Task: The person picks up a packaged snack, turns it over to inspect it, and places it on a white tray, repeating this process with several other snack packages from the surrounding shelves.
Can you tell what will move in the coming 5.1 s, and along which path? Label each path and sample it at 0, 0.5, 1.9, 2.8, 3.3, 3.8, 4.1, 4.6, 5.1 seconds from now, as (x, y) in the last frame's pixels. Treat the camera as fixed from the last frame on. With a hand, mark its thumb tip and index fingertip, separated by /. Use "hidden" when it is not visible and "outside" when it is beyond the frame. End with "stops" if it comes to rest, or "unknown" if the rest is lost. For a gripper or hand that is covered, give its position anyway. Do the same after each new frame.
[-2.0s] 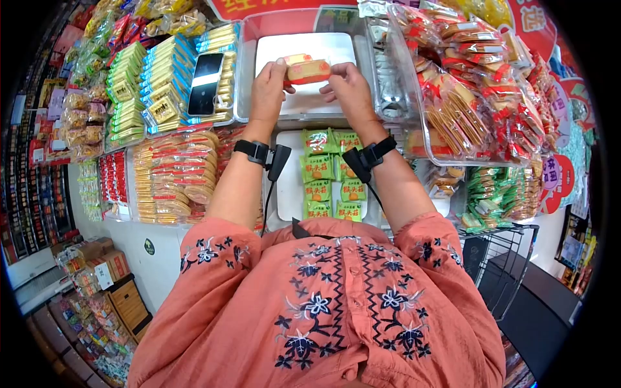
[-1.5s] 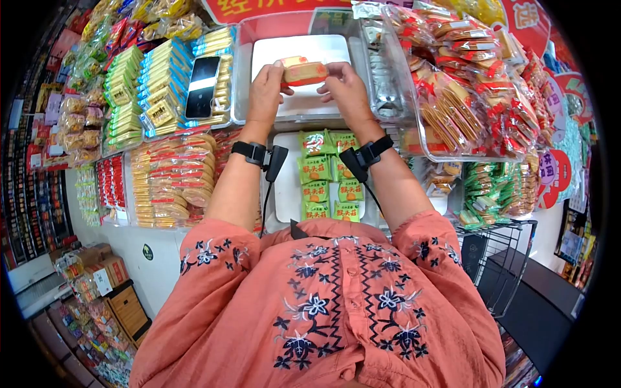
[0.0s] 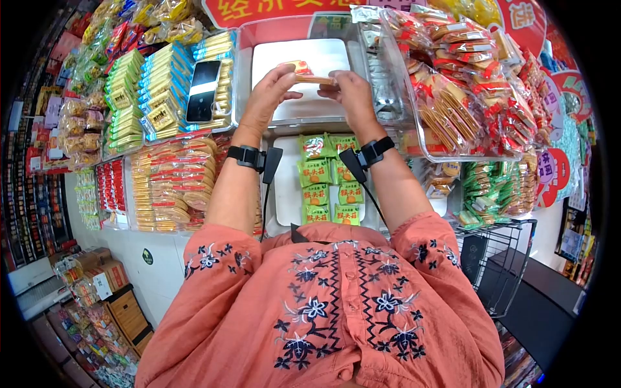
red and yellow wrapped biscuit packet: (312, 80) (296, 70) (299, 69) (296, 71) stops
red and yellow wrapped biscuit packet: (446, 89) (446, 89) (446, 89) (446, 89) (452, 94) (461, 88) (372, 90) (327, 111) (318, 113)
left hand: (290, 73)/(294, 67) (277, 63)/(280, 70) (289, 79)/(286, 56) (448, 89)/(445, 74) (458, 81)/(450, 75) (475, 66)/(466, 67) (352, 55)/(364, 76) (292, 95)/(303, 107) (284, 103)/(296, 110)
right hand: (338, 74)/(327, 75) (337, 72)/(329, 69) (333, 73)/(326, 71) (391, 183)/(381, 169) (487, 160)/(496, 142) (511, 171)/(522, 144) (447, 153)/(453, 114) (380, 137)/(375, 114) (366, 134)/(359, 113)

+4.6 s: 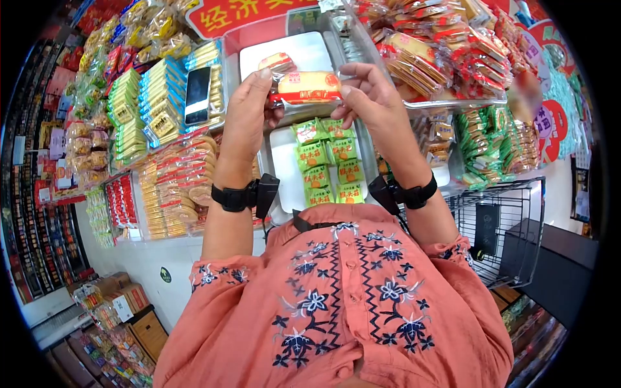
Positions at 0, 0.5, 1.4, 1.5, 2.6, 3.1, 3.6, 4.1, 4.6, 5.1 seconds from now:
red and yellow wrapped biscuit packet: (307, 88) (301, 94) (298, 97) (297, 98) (301, 107) (301, 107) (300, 103) (297, 102) (291, 92) (278, 61)
left hand: (266, 70)/(279, 81) (262, 81)/(276, 88) (270, 95)/(271, 94) (269, 94)/(271, 95) (275, 104)/(278, 104) (276, 106)/(279, 106) (278, 107)/(278, 91) (280, 105)/(279, 94) (286, 100)/(276, 67) (273, 73)/(264, 54)
right hand: (347, 88)/(341, 74) (336, 91)/(331, 79) (325, 91)/(319, 85) (325, 91)/(319, 86) (325, 99)/(320, 93) (325, 101)/(320, 94) (325, 98)/(319, 92) (319, 100)/(315, 91) (311, 81)/(309, 84) (315, 78)/(311, 80)

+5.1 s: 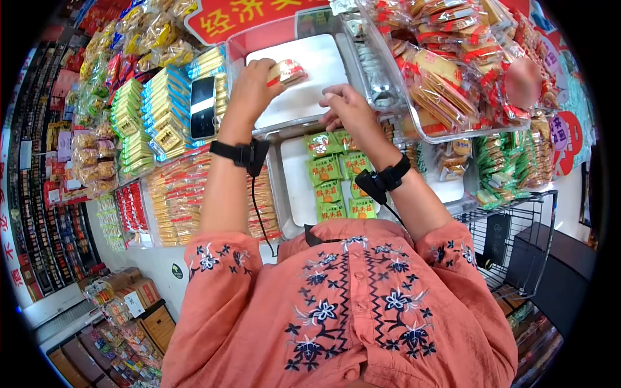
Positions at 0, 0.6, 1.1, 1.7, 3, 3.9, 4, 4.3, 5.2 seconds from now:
red and yellow wrapped biscuit packet: (440, 67) (440, 67) (440, 67) (447, 71) (325, 83) (323, 107) (322, 107) (322, 109) (318, 113)
left hand: (282, 86)/(272, 65) (283, 79)/(276, 60) (288, 72)/(274, 46) (451, 91)/(446, 65) (296, 72)/(303, 90) (304, 135)/(287, 99) (306, 137)/(288, 100) (310, 138)/(293, 99) (289, 118)/(316, 124)
right hand: (329, 95)/(323, 95) (330, 95)/(323, 95) (331, 99)/(325, 95) (352, 143)/(344, 139) (356, 125)/(338, 112) (356, 109)/(343, 111) (355, 110)/(343, 111) (354, 109)/(343, 112) (345, 106)/(338, 107)

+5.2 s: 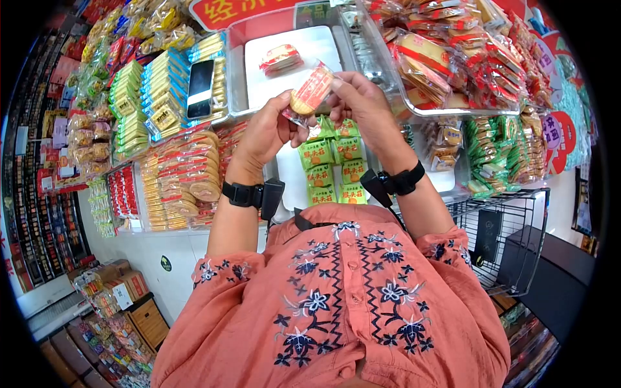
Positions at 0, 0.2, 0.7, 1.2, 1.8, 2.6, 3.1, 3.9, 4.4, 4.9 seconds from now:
red and yellow wrapped biscuit packet: (311, 91) (312, 91) (313, 91) (297, 56) (283, 53) (285, 54) hidden hidden (280, 56) (280, 56)
red and yellow wrapped biscuit packet: hidden hidden hidden hidden (426, 75) (426, 75) (426, 75) (370, 23) (320, 90) (319, 97)
left hand: (283, 92)/(309, 99) (285, 91)/(310, 100) (286, 89)/(313, 99) (290, 65)/(292, 58) (276, 62)/(274, 42) (278, 65)/(277, 41) (409, 67)/(414, 35) (347, 1)/(354, 23) (299, 73)/(305, 89) (304, 104)/(296, 86)
right hand: (337, 80)/(330, 84) (337, 81)/(331, 85) (337, 85)/(329, 85) (343, 87)/(333, 83) (346, 92)/(335, 89) (346, 94)/(336, 93) (342, 105)/(331, 105) (355, 109)/(344, 107) (358, 88)/(342, 93) (356, 94)/(340, 100)

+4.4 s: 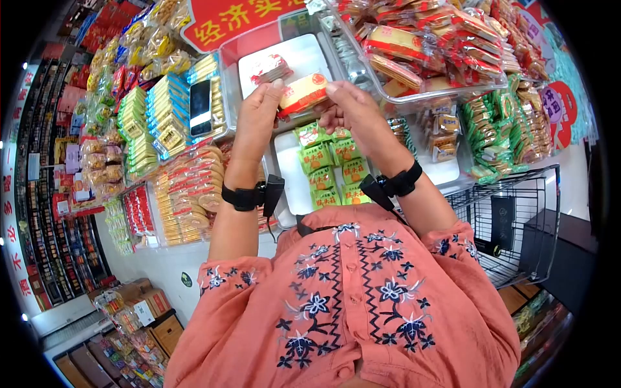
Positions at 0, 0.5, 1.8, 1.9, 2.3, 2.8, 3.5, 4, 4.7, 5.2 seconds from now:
red and yellow wrapped biscuit packet: (303, 95) (303, 102) (281, 121) (283, 123) (277, 124) (272, 120) (285, 114) (282, 106) (267, 59) (272, 66)
left hand: (278, 83)/(288, 96) (285, 110)/(278, 95) (266, 149)/(255, 119) (267, 149)/(259, 119) (256, 145)/(259, 124) (246, 140)/(253, 129) (258, 120)/(272, 125) (254, 107)/(276, 123) (260, 66)/(252, 51) (263, 67)/(252, 52)
right hand: (333, 87)/(321, 95) (333, 93)/(321, 102) (298, 121)/(291, 127) (300, 120)/(293, 127) (296, 114)/(284, 121) (283, 104)/(278, 118) (297, 93)/(293, 113) (309, 92)/(298, 108) (327, 97)/(316, 110) (325, 99)/(314, 112)

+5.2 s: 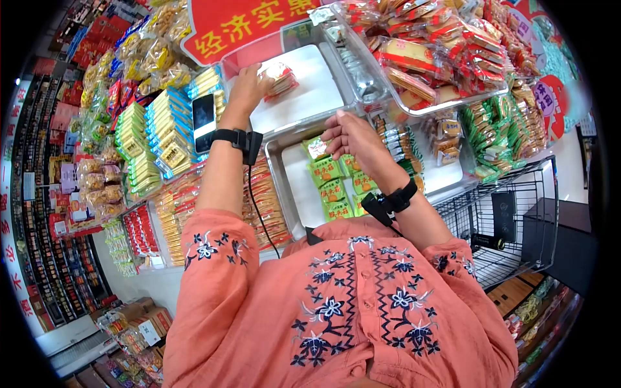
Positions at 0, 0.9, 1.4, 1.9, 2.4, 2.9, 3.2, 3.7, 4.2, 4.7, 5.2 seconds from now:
red and yellow wrapped biscuit packet: (278, 79) (277, 82) (279, 82) (286, 90) (289, 94) (288, 91) (285, 91) (287, 93) (277, 86) (259, 70) (258, 69)
left hand: (270, 80)/(258, 64) (275, 80)/(264, 75) (280, 89)/(272, 83) (284, 106)/(273, 85) (284, 114)/(275, 87) (283, 109)/(278, 87) (281, 110)/(275, 81) (282, 113)/(278, 81) (270, 102)/(266, 71) (255, 86)/(250, 57) (255, 83)/(249, 54)
right hand: (340, 112)/(329, 125) (306, 97)/(309, 93) (294, 109)/(306, 112) (294, 108)/(311, 115) stops

